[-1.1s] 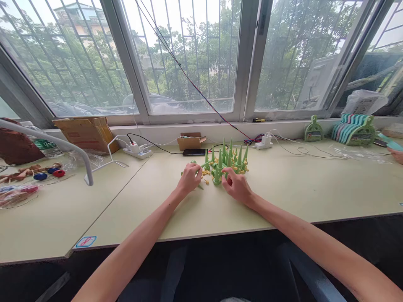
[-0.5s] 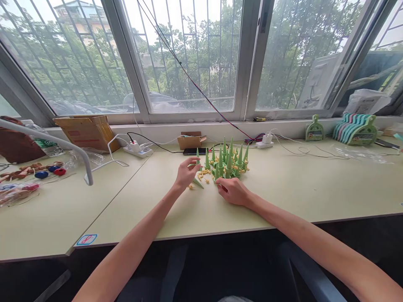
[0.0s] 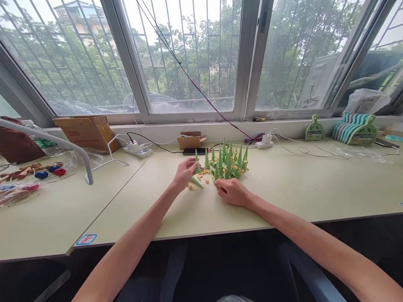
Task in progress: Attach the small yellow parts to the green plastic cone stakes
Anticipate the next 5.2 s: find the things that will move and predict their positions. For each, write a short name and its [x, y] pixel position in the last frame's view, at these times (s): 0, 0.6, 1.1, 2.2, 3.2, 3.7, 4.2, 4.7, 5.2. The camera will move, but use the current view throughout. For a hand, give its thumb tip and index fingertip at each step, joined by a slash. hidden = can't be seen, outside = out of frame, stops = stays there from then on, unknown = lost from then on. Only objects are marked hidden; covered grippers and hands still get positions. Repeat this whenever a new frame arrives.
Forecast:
green plastic cone stake: [197, 163] [190, 161] [189, 161] [195, 164] [205, 180] stops
small yellow plastic part: hidden hidden hidden [201, 183] [211, 177] [211, 179] stops
left hand: [201, 162]/[199, 161] [194, 157]/[191, 159] [192, 156]/[189, 159] [198, 159]/[197, 162] [213, 175]/[206, 177] [213, 174]/[207, 178] stops
right hand: [220, 188]/[217, 190] [209, 186]/[206, 186] [200, 177]/[199, 179] [207, 187]/[202, 188] [214, 180]/[211, 182] [213, 180]/[213, 183] stops

